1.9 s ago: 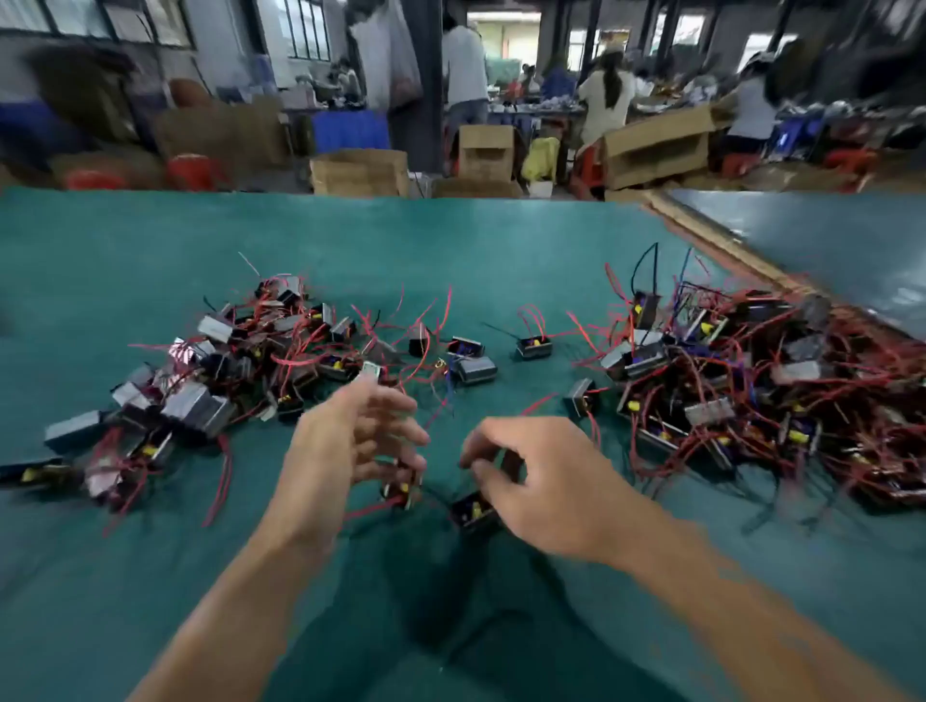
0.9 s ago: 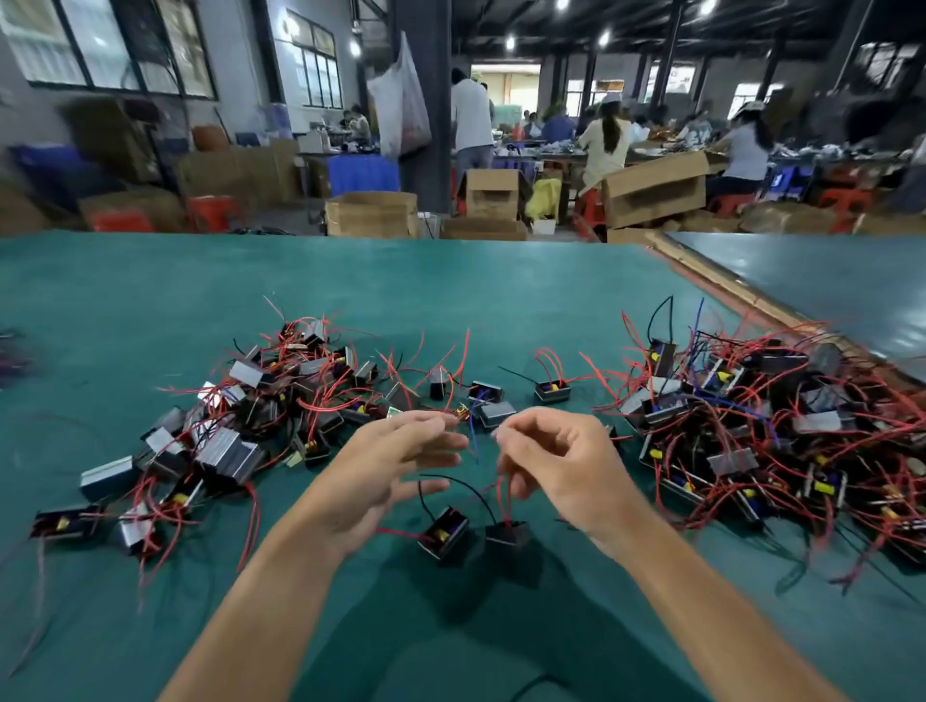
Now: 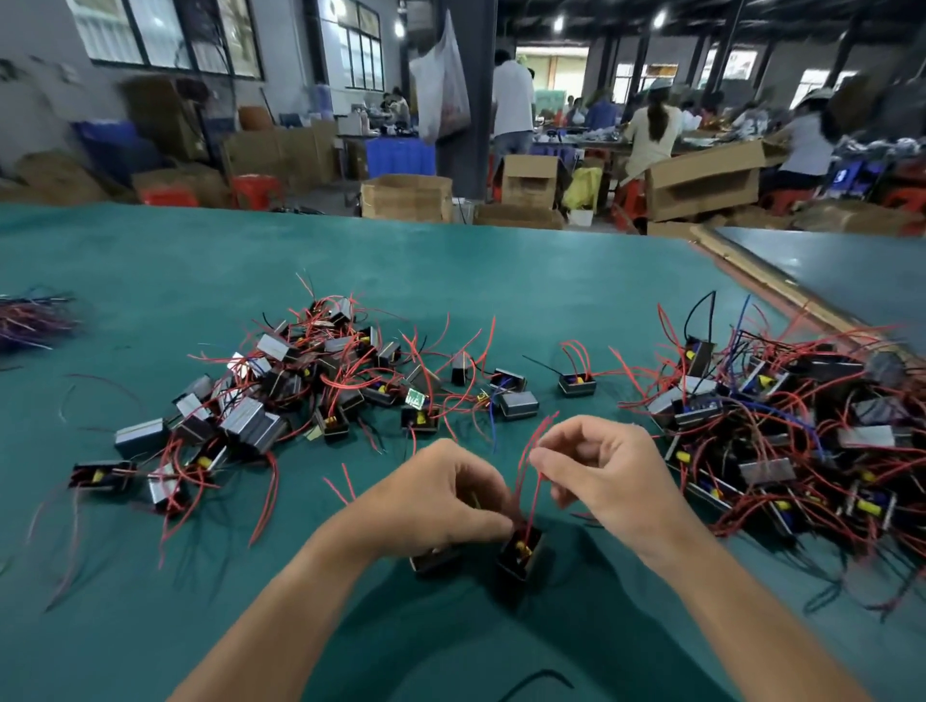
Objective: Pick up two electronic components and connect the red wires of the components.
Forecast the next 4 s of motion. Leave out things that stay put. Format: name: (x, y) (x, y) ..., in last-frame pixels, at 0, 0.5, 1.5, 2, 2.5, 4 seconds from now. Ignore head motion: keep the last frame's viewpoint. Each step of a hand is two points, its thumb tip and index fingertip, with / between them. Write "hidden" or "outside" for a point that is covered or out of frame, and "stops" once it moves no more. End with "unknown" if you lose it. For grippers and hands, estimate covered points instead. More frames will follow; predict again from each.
black component with red and black wires: (435, 556) (461, 547) (457, 554) (451, 553) (445, 558) (457, 545)
left hand: (507, 523)/(515, 525) (492, 461)/(521, 452) (527, 472)/(535, 479) (530, 476)/(534, 496) (527, 497)/(528, 509) (528, 488)/(526, 497)
right hand: (530, 457)/(539, 460) (530, 458)/(531, 457) (527, 463)/(534, 473) (534, 469)/(533, 481) (521, 483)/(517, 475) (522, 469)/(523, 476)

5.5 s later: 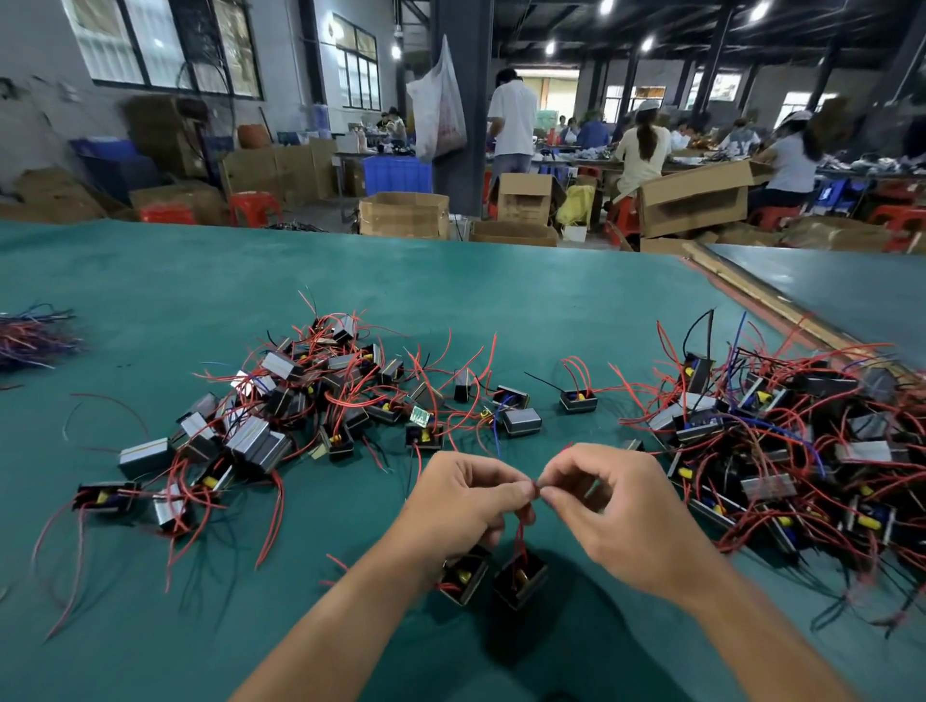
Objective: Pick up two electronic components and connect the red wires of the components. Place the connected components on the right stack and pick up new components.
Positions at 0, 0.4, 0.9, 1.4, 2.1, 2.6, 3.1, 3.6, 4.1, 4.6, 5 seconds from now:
black component with red and black wires: (463, 578) (455, 579) (456, 579) (457, 579) (458, 580) (460, 582) (463, 584) (452, 550) (452, 547) hidden hidden
black component with red wires: (519, 579) (511, 586) (512, 584) (510, 587) (511, 590) (511, 591) (513, 581) (505, 560) (564, 500) hidden hidden
gray metal component housing: (521, 421) (521, 421) (521, 421) (521, 421) (521, 421) (521, 421) (521, 421) (521, 421) (521, 421) (521, 421) (498, 427)
left hand: (529, 488)/(540, 500) (534, 507)/(537, 519) (542, 496)/(545, 510) (532, 500)/(538, 511) (532, 509)/(539, 522) (538, 508)/(541, 529) (534, 491)/(543, 504) (478, 448)/(480, 454) (457, 433)/(452, 452) (424, 422)/(404, 412) (414, 449)/(399, 423)
right hand: (541, 490)/(544, 499) (525, 509)/(534, 506) (540, 491)/(556, 509) (540, 498)/(547, 509) (536, 509)/(543, 513) (546, 497)/(562, 519) (544, 472)/(554, 500) (452, 600)/(473, 524) (522, 500)/(531, 506) (663, 379)/(691, 330) (483, 446)/(486, 413)

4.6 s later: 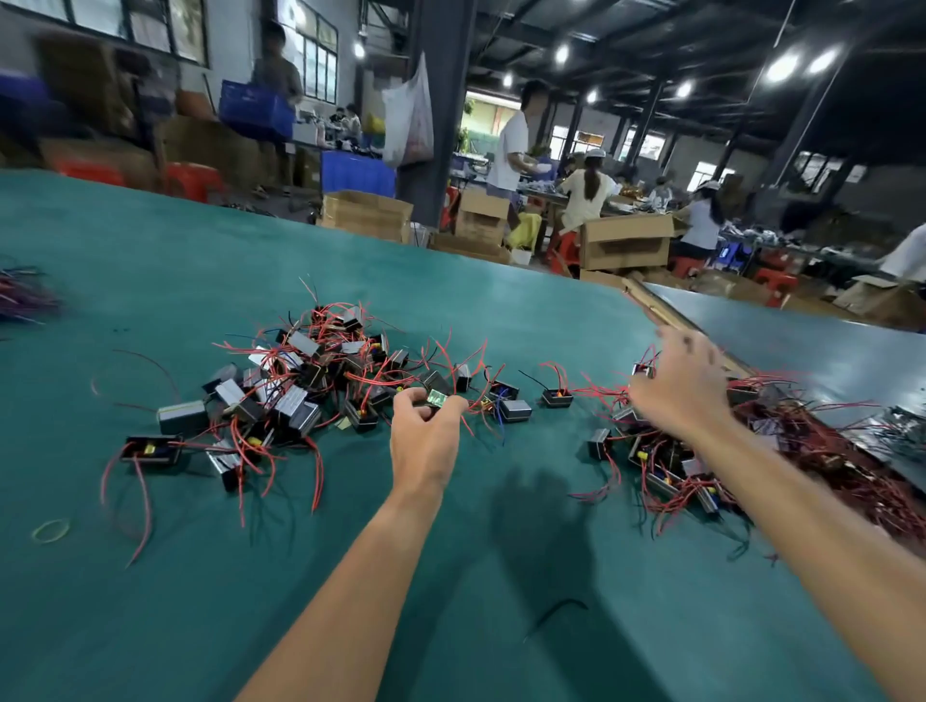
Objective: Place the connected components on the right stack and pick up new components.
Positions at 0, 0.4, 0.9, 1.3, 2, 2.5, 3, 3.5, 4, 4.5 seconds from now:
black component with blue wires: (502, 391) (500, 388) (497, 384) hidden hidden (532, 513) (531, 482) (500, 467) (495, 467) (515, 495)
gray metal component housing: (515, 411) (499, 412) (492, 406) (497, 419) (545, 491) (606, 581) (606, 581) (606, 581) (599, 583) (584, 481)
small yellow circuit board with red wires: (485, 407) (485, 407) (484, 404) (487, 422) (529, 473) (562, 482) (575, 437) (618, 409) (596, 544) (584, 532)
left hand: (466, 397)/(437, 390) (439, 423)/(422, 402) (454, 427)/(448, 410) (457, 425)/(435, 387) (505, 475)/(522, 437) (510, 462)/(513, 417) (560, 493)/(513, 400) (518, 469)/(516, 466) (511, 476)/(510, 474) (523, 456)/(511, 454)
right hand: (641, 379)/(661, 345) (492, 425)/(491, 399) (486, 416)/(483, 384) (489, 431)/(487, 424) (533, 488)/(527, 474) (572, 496)/(565, 488) (576, 430)/(571, 432) (622, 400)/(610, 405) (589, 594)/(580, 553) (574, 467)/(573, 473)

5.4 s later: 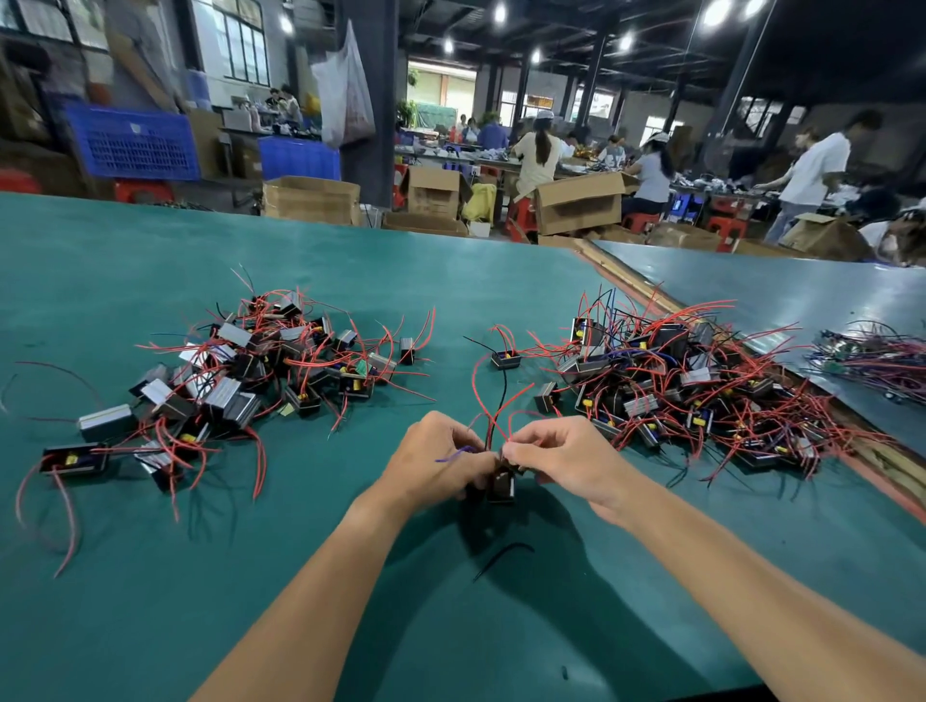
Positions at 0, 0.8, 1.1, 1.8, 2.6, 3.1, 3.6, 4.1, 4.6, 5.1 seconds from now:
black component with blue wires: (475, 466) (483, 464) (483, 467) (484, 468) (466, 453) (467, 454) (468, 456) (438, 459) hidden hidden
gray metal component housing: (501, 486) (508, 496) (512, 498) (507, 503) (496, 457) (499, 456) (498, 461) (482, 449) (484, 440) (500, 435)
small yellow circuit board with red wires: (508, 465) (508, 476) (514, 481) (509, 474) (491, 446) (488, 453) (480, 451) (472, 450) hidden hidden
left hand: (500, 459)/(486, 478) (507, 482)/(506, 477) (513, 483)/(509, 473) (517, 496)/(502, 472) (495, 477)/(485, 448) (497, 480)/(485, 453) (482, 477)/(480, 452) (447, 434)/(429, 438) (467, 410)/(451, 382) (454, 430)/(448, 405)
right hand: (499, 449)/(504, 458) (511, 454)/(515, 461) (511, 456)/(517, 464) (521, 485)/(508, 474) (501, 448)/(503, 446) (495, 456)/(507, 452) (485, 455)/(491, 455) (480, 474)/(480, 461) (476, 463)/(469, 453) (490, 440)/(490, 436)

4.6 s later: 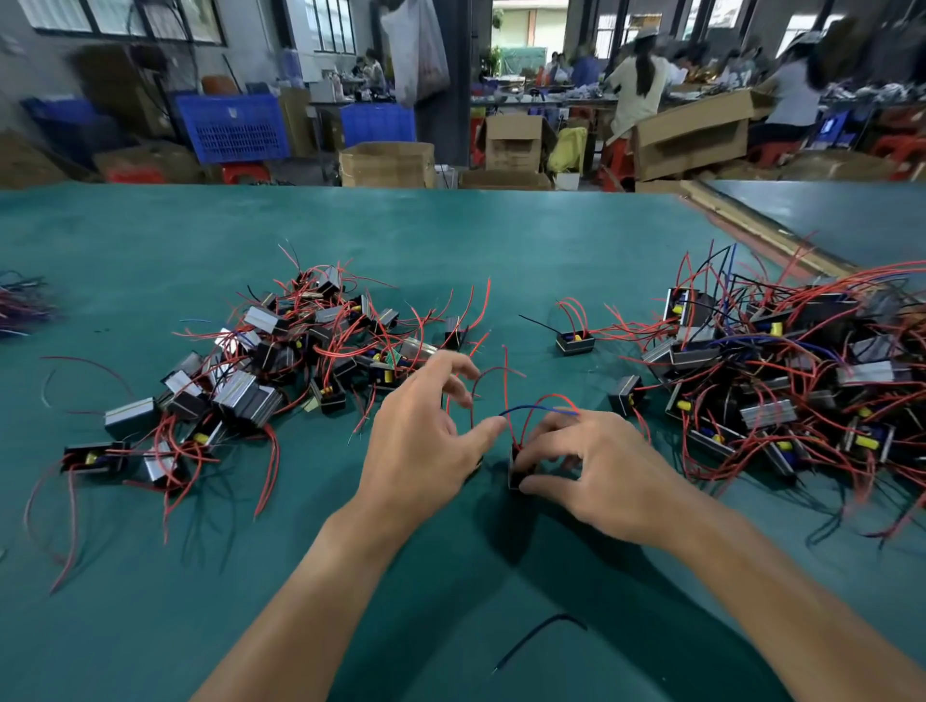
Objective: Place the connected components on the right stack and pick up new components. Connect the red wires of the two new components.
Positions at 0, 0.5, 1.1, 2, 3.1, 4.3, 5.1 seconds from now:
black component with blue wires: hidden hidden (460, 506) (457, 521) (425, 550) (440, 553) (443, 565)
gray metal component housing: (518, 469) (544, 458) (559, 445) (553, 453) (538, 475) (534, 484) (542, 502)
left hand: (506, 419)/(482, 383) (491, 439)/(485, 407) (493, 432)/(484, 438) (444, 463)/(487, 418) (529, 462)/(512, 441) (531, 467)/(535, 465) (543, 482)/(548, 479)
right hand: (516, 487)/(508, 474) (539, 454)/(540, 448) (555, 442)/(560, 443) (545, 440)/(563, 450) (537, 452)/(538, 468) (533, 457)/(534, 464) (543, 466)/(557, 484)

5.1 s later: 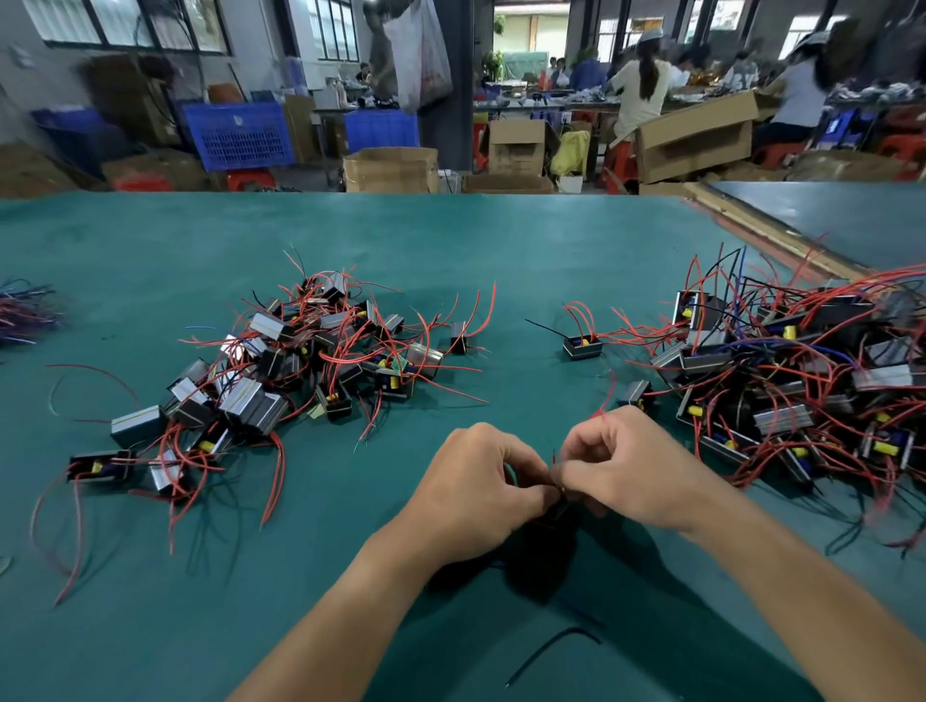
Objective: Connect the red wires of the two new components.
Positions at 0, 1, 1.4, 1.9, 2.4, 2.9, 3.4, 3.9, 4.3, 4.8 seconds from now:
black component with blue wires: (451, 576) (439, 574) (440, 577) (433, 575) (429, 576) (434, 576) (439, 576) hidden hidden hidden
gray metal component housing: (553, 511) (549, 514) (551, 514) (550, 516) (557, 518) (569, 503) (563, 518) (575, 520) stops
left hand: (553, 490)/(558, 487) (550, 490)/(549, 502) (554, 492)/(551, 496) (553, 495)/(556, 505) (551, 497)/(554, 509) (562, 483)/(560, 487) (555, 489)/(556, 496) (573, 490)/(563, 499) (575, 481)/(565, 485) (567, 485)/(565, 493)
right hand: (553, 473)/(568, 492) (553, 487)/(541, 473) (561, 484)/(569, 499) (570, 487)/(542, 482) (559, 486)/(543, 479) (564, 481)/(578, 502) (567, 486)/(555, 484) (561, 484)/(583, 497) (562, 464)/(589, 490) (566, 468)/(558, 467)

